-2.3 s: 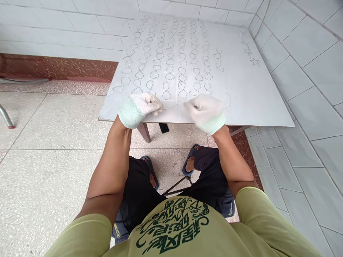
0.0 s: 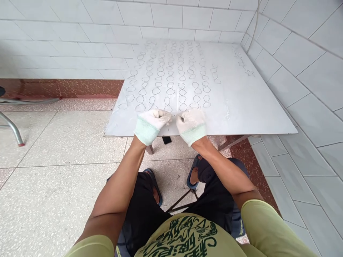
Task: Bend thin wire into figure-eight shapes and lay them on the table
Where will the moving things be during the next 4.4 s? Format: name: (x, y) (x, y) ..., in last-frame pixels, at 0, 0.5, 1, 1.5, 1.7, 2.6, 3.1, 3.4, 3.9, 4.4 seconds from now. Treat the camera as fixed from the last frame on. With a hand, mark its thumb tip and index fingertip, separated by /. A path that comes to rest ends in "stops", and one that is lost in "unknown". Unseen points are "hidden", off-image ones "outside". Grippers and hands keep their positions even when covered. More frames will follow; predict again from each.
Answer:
right hand: (179, 115)/(179, 125) (176, 111)/(179, 123) (172, 114)/(170, 121) (177, 113)/(178, 120) (176, 112)/(175, 119) (177, 113)/(177, 119) (175, 117)/(177, 122) (176, 114)/(177, 120) (172, 121)/(177, 127) (176, 115)/(174, 125)

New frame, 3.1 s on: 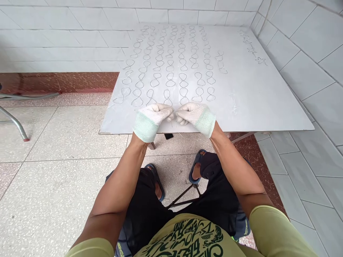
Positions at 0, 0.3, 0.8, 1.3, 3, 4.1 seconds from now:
left hand: (174, 109)/(166, 120) (173, 106)/(166, 118) (168, 104)/(168, 110) (174, 107)/(167, 119) unknown
right hand: (175, 111)/(177, 117) (176, 108)/(177, 115) (172, 115)/(178, 123) (176, 109)/(174, 120) (168, 115)/(173, 120) (178, 110)/(177, 122)

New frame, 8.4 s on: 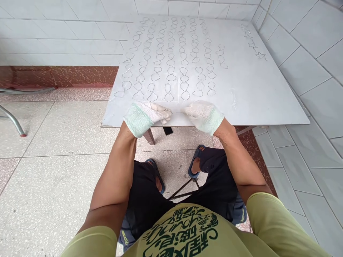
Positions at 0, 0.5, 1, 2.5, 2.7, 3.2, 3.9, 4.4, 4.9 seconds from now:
thin metal wire: (176, 112) (177, 106) (176, 107) (171, 100) (170, 107) (172, 108) (173, 113) (173, 111) (175, 108)
right hand: (188, 114)/(185, 119) (188, 110)/(185, 114) (187, 112)/(185, 117) (180, 112)/(185, 113) (180, 109)/(184, 116) (176, 107)/(177, 105) (177, 113)/(180, 122) (174, 111)/(177, 119) (180, 108)/(179, 117)

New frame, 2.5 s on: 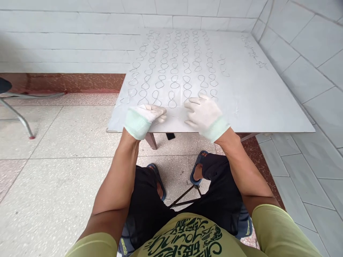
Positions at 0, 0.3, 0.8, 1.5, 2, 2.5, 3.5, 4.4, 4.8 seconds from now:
thin metal wire: (175, 109) (173, 114) (176, 116) (176, 121) (176, 118) (179, 116) (180, 112) (181, 113) (182, 114)
left hand: (169, 110)/(162, 118) (167, 109)/(163, 117) (170, 110)/(167, 116) (180, 122)/(166, 130) (175, 118)/(169, 126) (179, 113)/(174, 124) (182, 111)/(178, 120) (182, 112)/(178, 122) (181, 112)/(180, 120)
right hand: (184, 120)/(188, 121) (183, 117)/(187, 123) (179, 115)/(181, 113) (180, 120)/(183, 129) (178, 118)/(180, 126) (183, 116)/(182, 124) (179, 112)/(178, 122) (181, 112)/(181, 119) (181, 115)/(183, 122)

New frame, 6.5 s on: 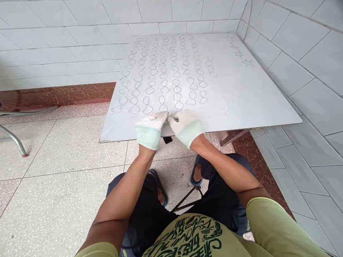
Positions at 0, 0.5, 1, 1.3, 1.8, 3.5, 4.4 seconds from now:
thin metal wire: (169, 113) (172, 115) (171, 112) (164, 117) (169, 117) (170, 127) (168, 128)
left hand: (168, 112)/(167, 121) (173, 113)/(168, 123) (168, 110)/(168, 119) (162, 108)/(164, 112) (170, 112)/(169, 118) (166, 120)/(165, 126) unknown
right hand: (167, 116)/(170, 127) (174, 115)/(172, 120) (173, 111)/(176, 119) (159, 123)/(170, 133) (167, 123)/(168, 129) (174, 132)/(173, 135) (176, 131)/(175, 136)

